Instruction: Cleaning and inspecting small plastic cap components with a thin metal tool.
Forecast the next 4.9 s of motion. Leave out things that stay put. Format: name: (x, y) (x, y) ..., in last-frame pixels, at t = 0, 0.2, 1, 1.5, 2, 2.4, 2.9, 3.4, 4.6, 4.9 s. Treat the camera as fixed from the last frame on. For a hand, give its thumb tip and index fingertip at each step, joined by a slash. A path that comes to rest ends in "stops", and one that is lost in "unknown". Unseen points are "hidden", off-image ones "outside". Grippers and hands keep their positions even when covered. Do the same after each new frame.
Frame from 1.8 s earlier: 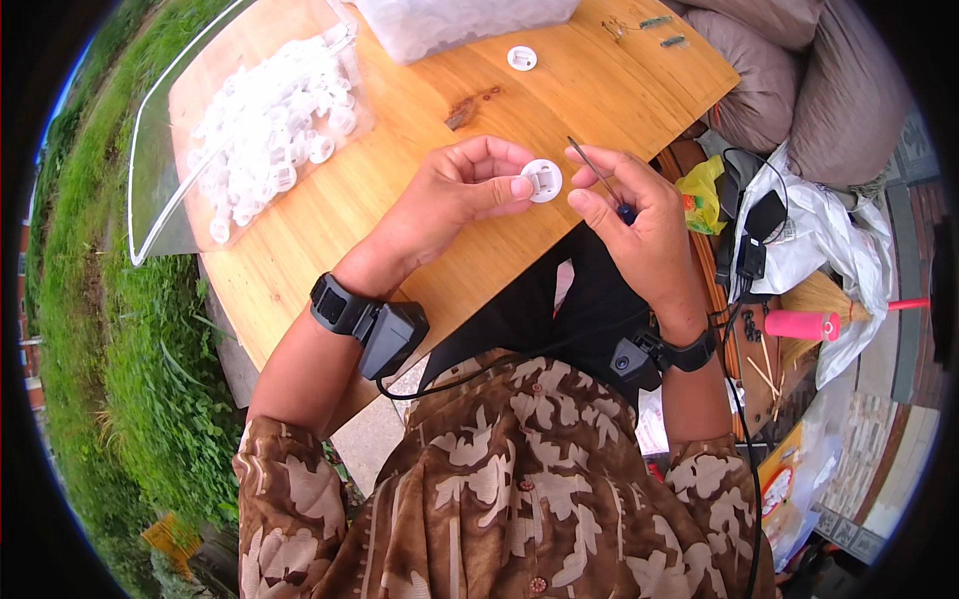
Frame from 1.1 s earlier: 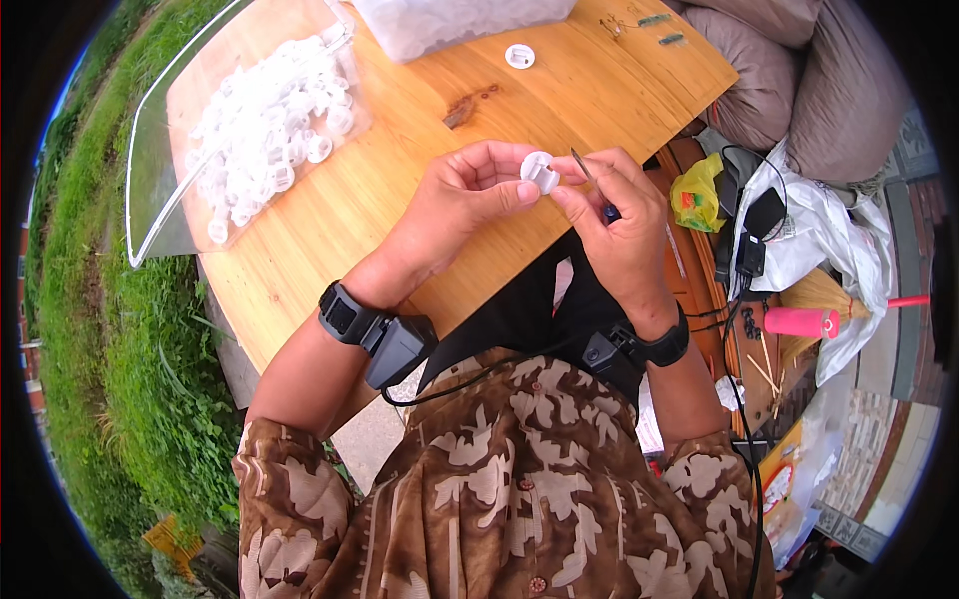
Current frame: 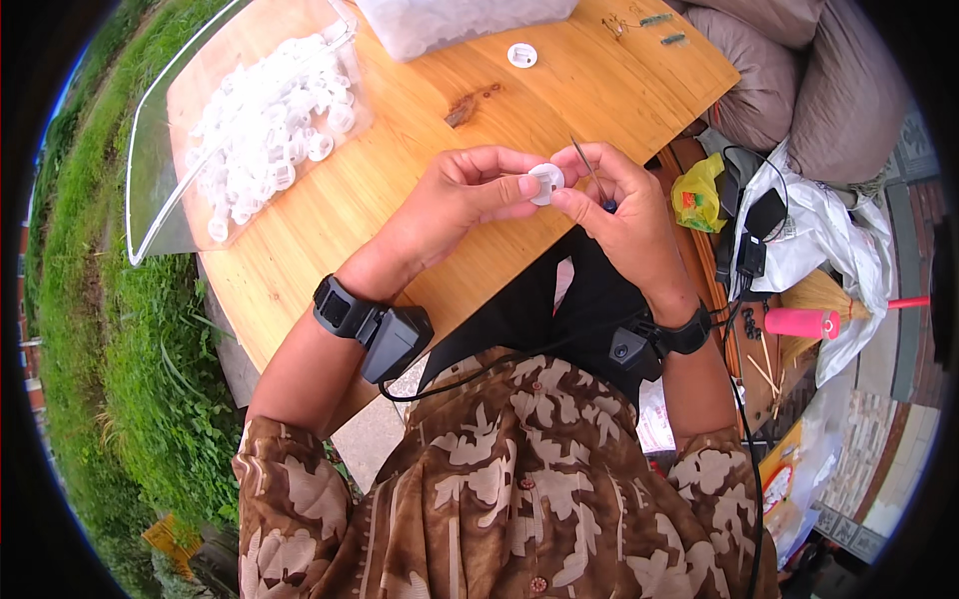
thin metal tool with blue handle: (593, 175) (615, 163) (573, 198) (569, 196) (564, 197) (573, 189) (566, 197) (587, 199) (562, 188) (568, 192)
small white plastic cap: (545, 183) (543, 173) (530, 173) (528, 172) (537, 177) (532, 170) (536, 184) (531, 168) stops
left hand: (530, 180)/(544, 168) (542, 190)/(550, 164) (531, 190)/(530, 164) (534, 191)/(530, 165) (538, 194)/(535, 168) (536, 191)/(534, 160) (541, 200)/(537, 175) (527, 183)/(534, 157) stops
right hand: (562, 191)/(563, 171) (558, 181)/(561, 170) (585, 211)/(570, 183) (580, 209)/(565, 188) (590, 219)/(573, 191) (600, 214)/(581, 182) (588, 229)/(584, 211) (605, 227)/(587, 186) (591, 224)/(569, 180) (597, 227)/(578, 188)

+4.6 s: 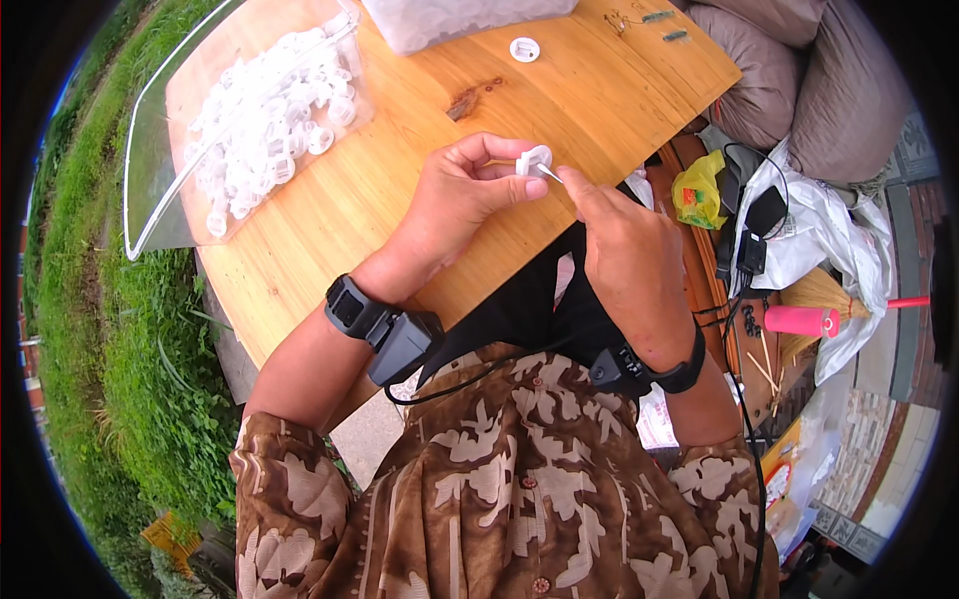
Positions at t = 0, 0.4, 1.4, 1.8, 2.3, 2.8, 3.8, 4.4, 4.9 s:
thin metal tool with blue handle: (565, 183) (571, 187) (578, 200) (591, 151) (605, 167) (590, 182) (587, 195) (570, 193) (561, 192)
small white plastic cap: (533, 162) (533, 161) (535, 165) (553, 172) (546, 162) (537, 168) (548, 179) (542, 176) (539, 175)
right hand: (594, 218)/(572, 174) (600, 222)/(581, 183) (600, 217)/(593, 192) (568, 174)/(565, 162) (616, 184)/(601, 154) (619, 215)/(599, 173) (612, 231)/(599, 188) (602, 231)/(585, 181) (593, 226)/(578, 181)

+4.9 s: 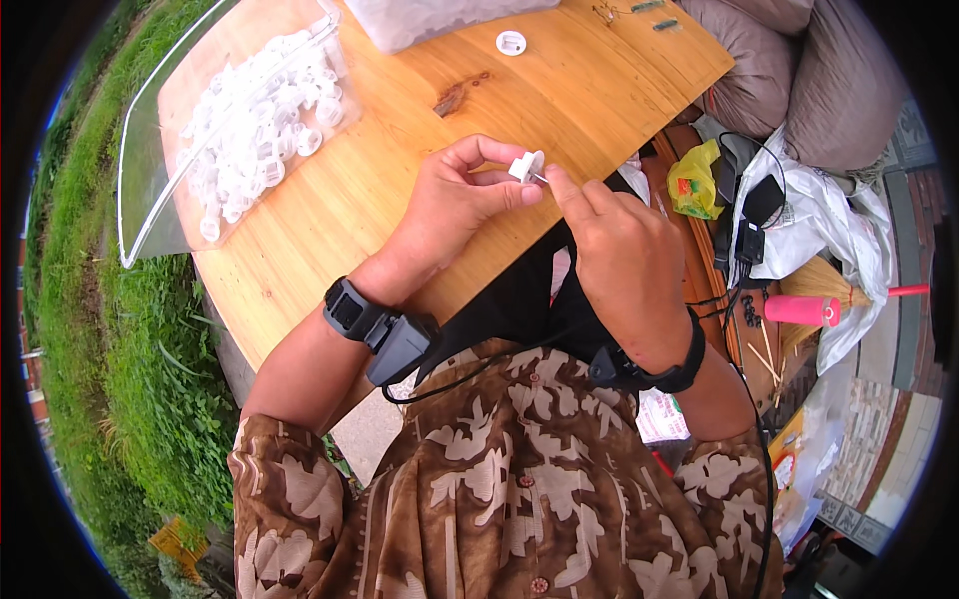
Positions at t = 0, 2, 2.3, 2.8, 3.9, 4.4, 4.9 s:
thin metal tool with blue handle: (550, 184) (526, 55) (554, 112) (582, 117) (588, 173) (582, 181) (587, 190)
small white plastic cap: (511, 42) (515, 68) (524, 148) (527, 154) (532, 154) (537, 164) (541, 171)
left hand: (531, 186)/(523, 160) (439, 128)/(445, 53) (518, 163)/(520, 132) (521, 170)/(524, 143) (510, 151)/(534, 142) (516, 158)/(537, 151) (521, 163)/(542, 155)
right hand: (583, 218)/(567, 173) (513, 69)/(519, 59) (532, 154)/(536, 127) (547, 155)/(547, 143) (598, 180)/(582, 158) (601, 192)/(581, 170) (601, 196)/(585, 178)

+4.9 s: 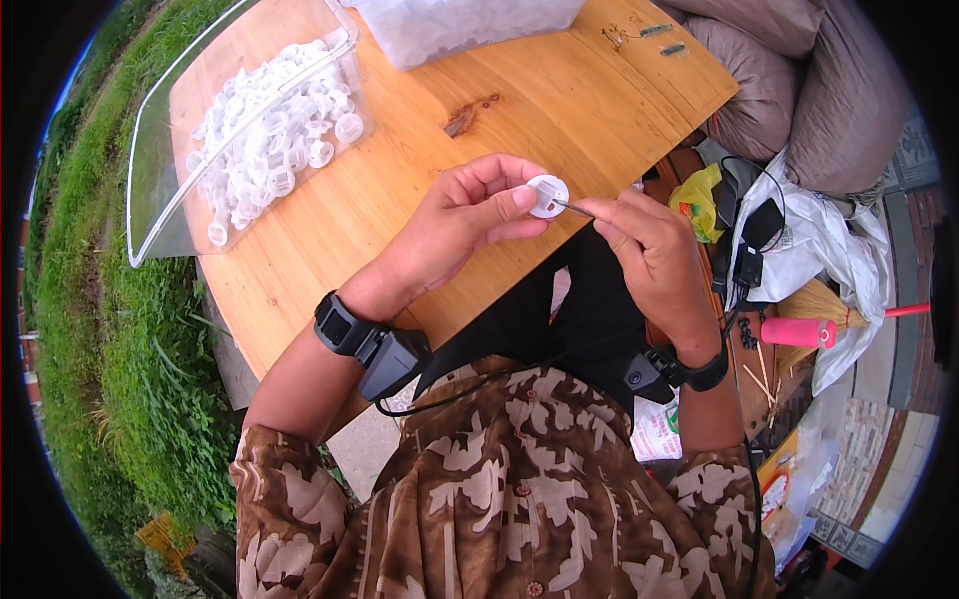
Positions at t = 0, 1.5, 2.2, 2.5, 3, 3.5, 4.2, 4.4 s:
thin metal tool with blue handle: (590, 216) (597, 225) (606, 195) (614, 202) (583, 177) (567, 217) (557, 218) (556, 219)
small white plastic cap: (547, 196) (552, 200) (565, 224) (551, 184) (553, 198) (536, 179) stops
left hand: (529, 188)/(549, 181) (536, 195)/(554, 184) (551, 223)/(570, 215) (536, 191)/(547, 174) (546, 211)/(548, 190) (532, 198)/(532, 163) stops
right hand: (604, 222)/(589, 204) (613, 233)/(598, 217) (631, 205)/(617, 182) (611, 221)/(605, 195) (569, 203)/(568, 186) (573, 235)/(549, 222) (566, 230)/(534, 223) (563, 231)/(532, 222)

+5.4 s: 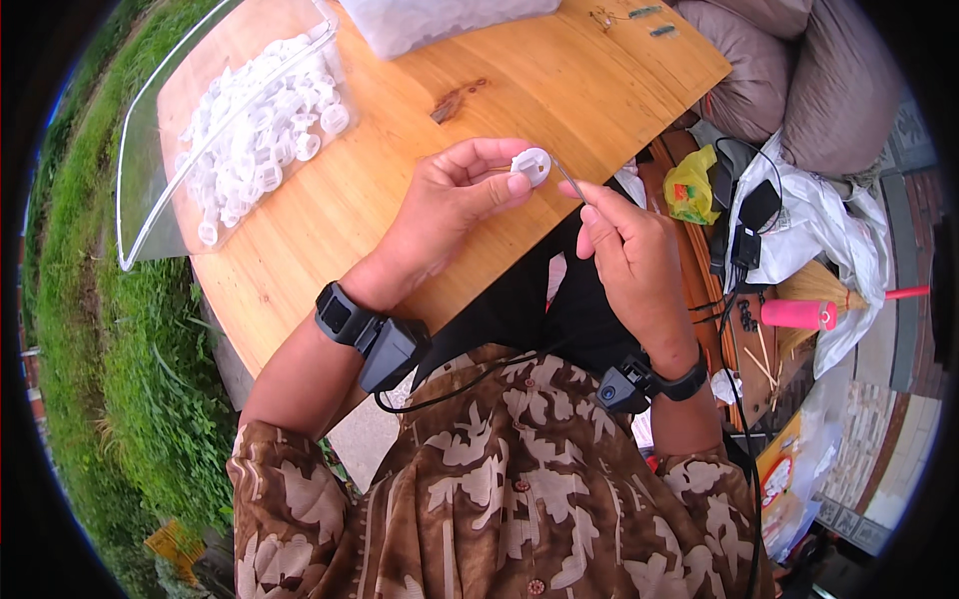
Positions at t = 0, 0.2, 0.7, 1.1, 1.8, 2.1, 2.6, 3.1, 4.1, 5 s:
thin metal tool with blue handle: (577, 189) (577, 190) (572, 196) (568, 202) (606, 178) (581, 150) (582, 173) (574, 197) stops
small white plastic cap: (530, 166) (530, 169) (530, 168) (531, 174) (542, 188) (542, 168) (528, 169) (529, 172) (532, 173) (524, 168)
left hand: (517, 177)/(526, 148) (519, 175)/(527, 149) (518, 183)/(533, 149) (521, 183)/(531, 158) (525, 188)/(539, 168) (528, 182)/(535, 157) (525, 190)/(525, 165) (525, 192)/(525, 165) (527, 194)/(528, 164) (521, 193)/(519, 160)

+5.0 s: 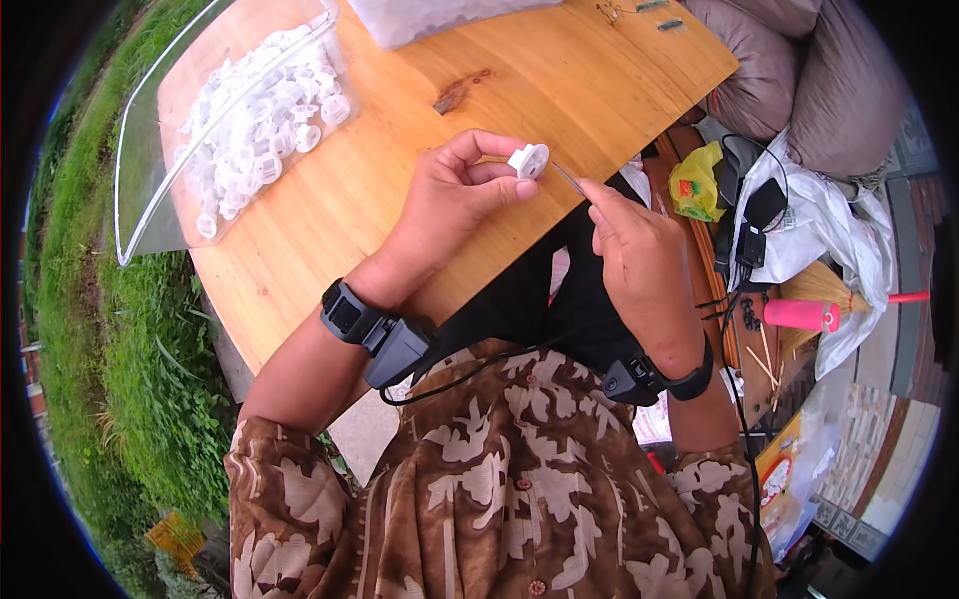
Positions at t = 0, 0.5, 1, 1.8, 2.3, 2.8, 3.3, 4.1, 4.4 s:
thin metal tool with blue handle: (577, 186) (556, 195) (553, 200) (573, 191) (569, 192) (567, 187) (574, 190) (567, 191) (562, 186)
right hand: (601, 222)/(588, 189) (579, 219)/(564, 196) (571, 215)/(560, 209) (597, 222)/(582, 182) (597, 225)/(579, 184) (598, 211)/(584, 193) (595, 210)/(582, 189) (592, 216)/(579, 192) (584, 203)/(572, 186)

